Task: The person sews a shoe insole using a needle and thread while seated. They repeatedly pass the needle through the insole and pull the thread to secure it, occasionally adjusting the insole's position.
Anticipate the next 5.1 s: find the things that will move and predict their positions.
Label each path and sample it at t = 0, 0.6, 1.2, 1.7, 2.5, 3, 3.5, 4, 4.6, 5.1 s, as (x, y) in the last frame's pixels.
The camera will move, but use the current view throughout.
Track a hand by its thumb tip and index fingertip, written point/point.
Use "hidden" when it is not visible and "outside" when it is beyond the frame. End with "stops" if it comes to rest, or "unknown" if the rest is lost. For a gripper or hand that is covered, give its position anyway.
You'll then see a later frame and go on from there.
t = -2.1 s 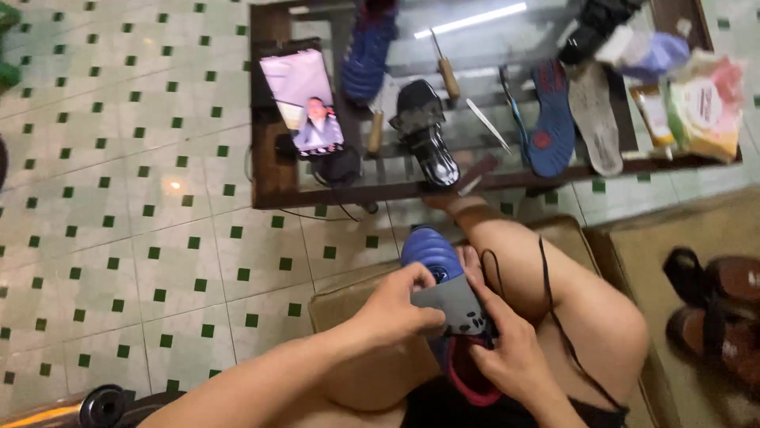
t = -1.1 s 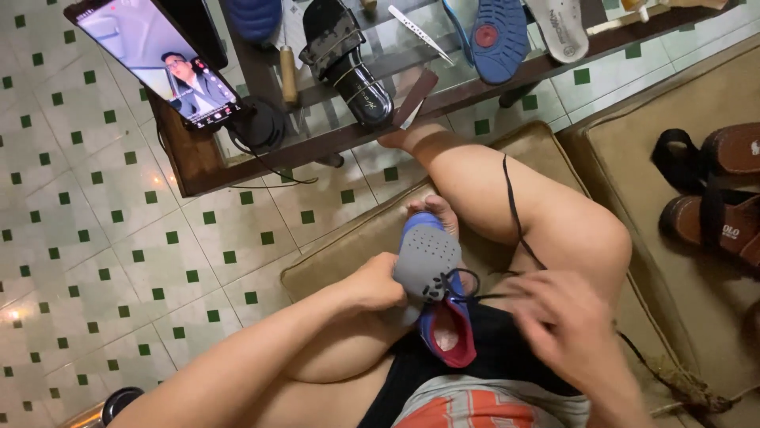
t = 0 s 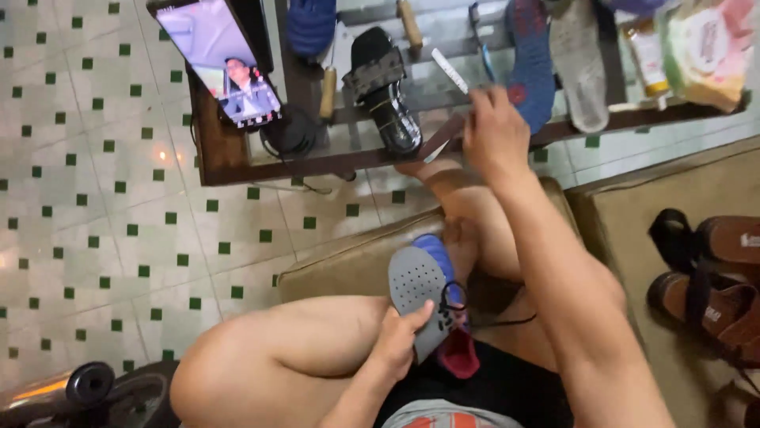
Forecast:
gray perforated insole: (419, 297) (409, 289) (442, 293) (440, 361) (435, 367) (437, 363) (432, 347) (428, 350) outside outside
blue soccer shoe with black laces: (449, 303) (449, 303) (449, 303) (449, 303) (449, 303) (449, 303) (449, 303) (428, 300) (438, 360) (420, 406)
metal tweezers: (454, 74) (489, 169) (532, 287) (537, 330) (506, 336) (485, 329) (494, 327) (499, 334) outside outside
left hand: (435, 302)/(445, 297) (419, 298)/(427, 288) (441, 318)/(437, 294) (445, 339)/(440, 343) (436, 337)/(434, 357) (434, 334)/(433, 361) (394, 348)/(401, 327) (440, 333)/(448, 327) outside/(462, 395) outside
right hand: (472, 119)/(472, 95) (506, 103)/(509, 107) (521, 296)/(525, 288) (516, 337)/(512, 328) (492, 343)/(488, 334) (490, 327)/(484, 325) (482, 332)/(478, 334) (482, 341)/(478, 344) outside outside

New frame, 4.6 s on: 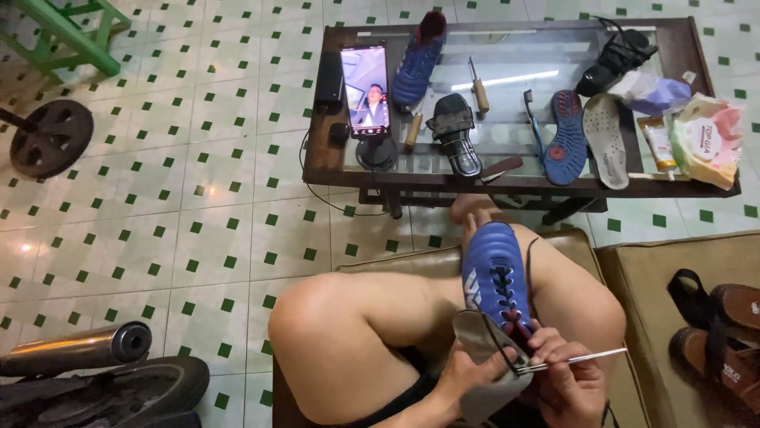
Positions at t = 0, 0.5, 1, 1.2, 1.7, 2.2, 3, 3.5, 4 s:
gray perforated insole: (489, 374) (485, 396) (471, 353) (473, 355) (465, 373) (454, 377) (472, 280) (444, 199) (447, 194)
blue soccer shoe with black laces: (499, 285) (493, 289) (479, 256) (481, 257) (473, 269) (462, 271) (471, 181) (441, 128) (446, 124)
metal tweezers: (572, 359) (570, 397) (549, 350) (551, 350) (544, 370) (531, 371) (534, 261) hidden hidden
left hand: (512, 351)/(509, 334) (499, 368)/(491, 344) (478, 325)/(474, 304) (482, 326)/(472, 303) (472, 344)/(467, 322) (460, 346)/(458, 324) (466, 231)/(454, 204) (445, 157)/(442, 160) (452, 153)/(444, 149)
right hand: (561, 365)/(550, 363) (555, 403)/(544, 394) (534, 355)/(526, 349) (536, 355)/(528, 349) (528, 371)/(519, 367) (516, 374)/(508, 368) (519, 261)/(512, 259) (544, 309)/(545, 289) unknown

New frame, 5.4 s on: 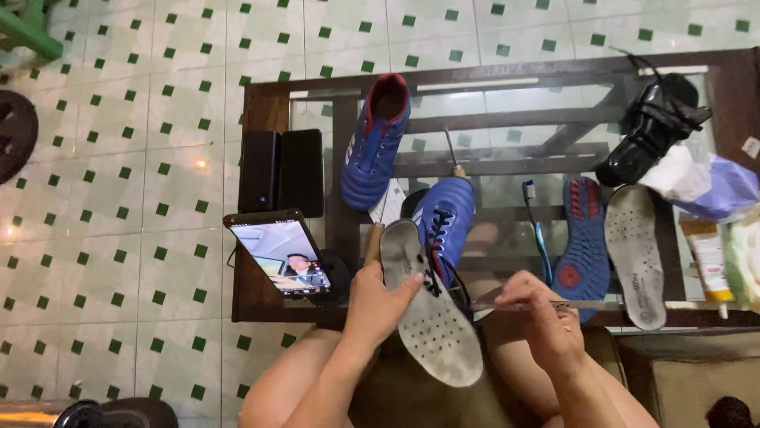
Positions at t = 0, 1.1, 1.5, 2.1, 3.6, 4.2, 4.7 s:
metal tweezers: (549, 304) (492, 298) (492, 298) (485, 302) (469, 300) (483, 322) (485, 317)
black shoelace: (432, 281) (432, 281) (432, 281) (431, 298) (436, 297) (432, 299) (449, 284)
left hand: (420, 276)/(405, 282) (409, 293)/(408, 299) (416, 289)/(412, 293) (416, 294)/(414, 289) (417, 300)/(417, 294) (419, 298)/(417, 293) (414, 296)/(406, 295)
right hand: (533, 293)/(500, 304) (476, 302)/(463, 296) (477, 304)/(464, 296) (471, 306)/(455, 298) (477, 299)/(464, 302) (468, 319)/(453, 312) (470, 320)/(454, 308)

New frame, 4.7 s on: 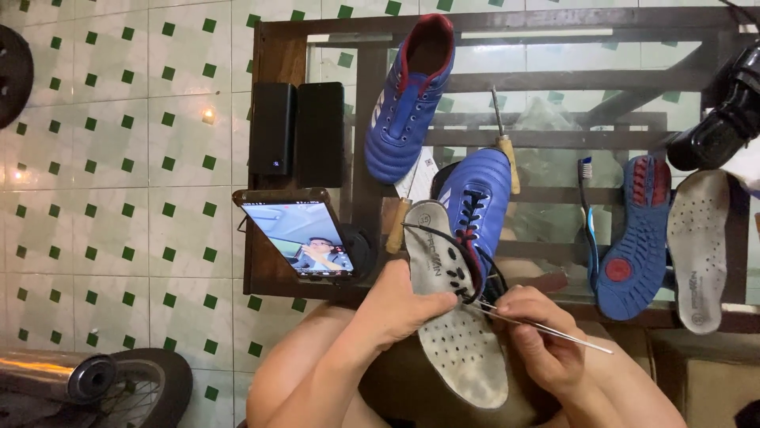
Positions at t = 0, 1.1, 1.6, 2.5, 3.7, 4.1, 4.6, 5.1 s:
metal tweezers: (540, 328) (544, 329) (542, 328) (555, 339) (538, 335) (536, 321) (536, 325) (535, 313)
black shoelace: (477, 267) (485, 268) (487, 267) (494, 270) stops
right hand: (522, 331)/(501, 313) (526, 330)/(505, 315) (523, 326)/(502, 314) (539, 339)/(520, 317) (519, 335)/(500, 318) (526, 320)/(508, 312) (521, 318)/(503, 315) (523, 310)/(508, 307)

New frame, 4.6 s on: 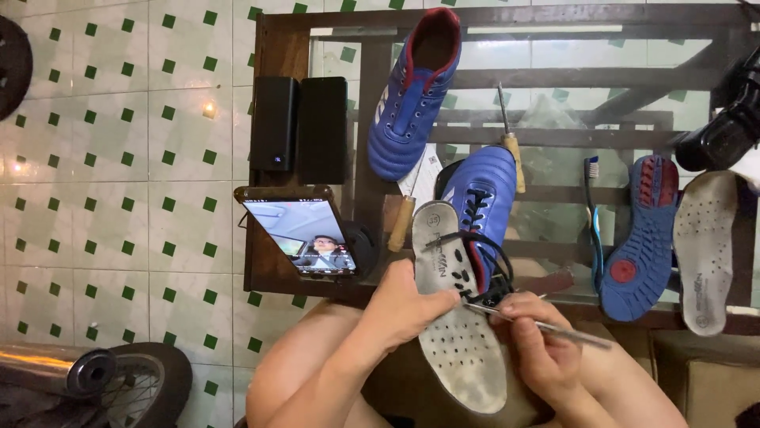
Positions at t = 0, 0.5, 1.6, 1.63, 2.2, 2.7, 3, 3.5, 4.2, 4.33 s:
gray perforated insole: (456, 315) (458, 316) (455, 308) (455, 307) (469, 282) (470, 286) (470, 288) (460, 291) (439, 279) (440, 280)
metal tweezers: (539, 325) (537, 313) (540, 259) (546, 258) (669, 268) (639, 271) (610, 297) (689, 331) (529, 299) (531, 331)
black shoelace: (499, 271) (497, 270) (508, 279) (513, 279) (548, 290) (546, 293) (535, 300) (565, 299) (486, 290) (484, 294)
left hand: (455, 297)/(446, 297) (453, 295)/(438, 295) (427, 273)/(413, 288) (426, 272)/(413, 288) (437, 266)/(420, 236) (480, 374)/(461, 371) (502, 370)/(505, 328) (480, 334)/(502, 321) (434, 315)/(462, 303) (435, 318)/(464, 304)
right hand: (524, 318)/(505, 315) (526, 309)/(510, 306) (521, 273)/(517, 273) (529, 272)/(526, 273) (633, 273)/(625, 237) (610, 272)/(591, 257) (578, 283)/(568, 268) (636, 279)/(641, 270) (526, 302)/(524, 293) (508, 307)/(509, 300)

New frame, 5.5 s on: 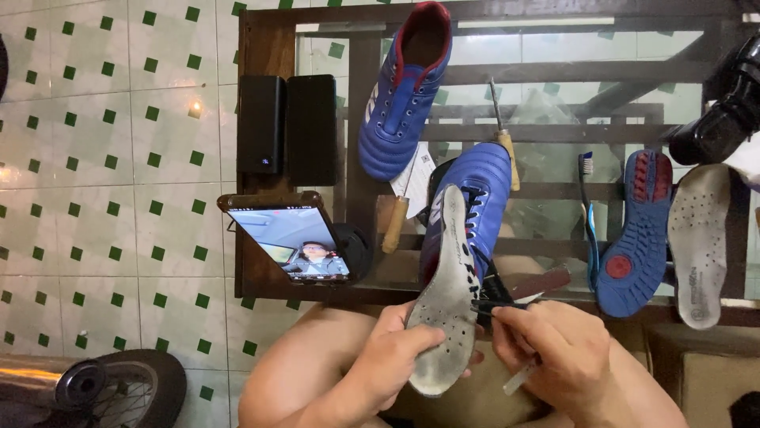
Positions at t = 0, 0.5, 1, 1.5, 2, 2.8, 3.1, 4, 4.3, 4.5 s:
gray perforated insole: (448, 292) (444, 291) (457, 296) (450, 305) (433, 293) (442, 277) (445, 282) (448, 288) stops
metal tweezers: (519, 374) (508, 371) (488, 373) (546, 371) (602, 369) (573, 367) (573, 369) (587, 372) (584, 366) (583, 360)
black shoelace: (489, 303) (488, 302) (489, 304) (471, 278) (471, 278) (471, 278) (471, 278) (471, 278) (482, 283) (479, 282)
left hand: (445, 336)/(466, 320) (443, 334)/(462, 325) (446, 341)/(445, 352) (454, 348)/(460, 349) (444, 315)/(458, 308) (449, 300)/(457, 322) (455, 304)/(448, 337) (464, 308)/(461, 338) stops
right hand: (502, 313)/(503, 314) (501, 309)/(498, 319) (484, 320)/(493, 326) (537, 364)/(521, 321) (583, 359)/(560, 328) (540, 360)/(524, 330) (535, 358)/(520, 328) (548, 358)/(526, 331) (546, 355)/(523, 336) (545, 351)/(524, 337)

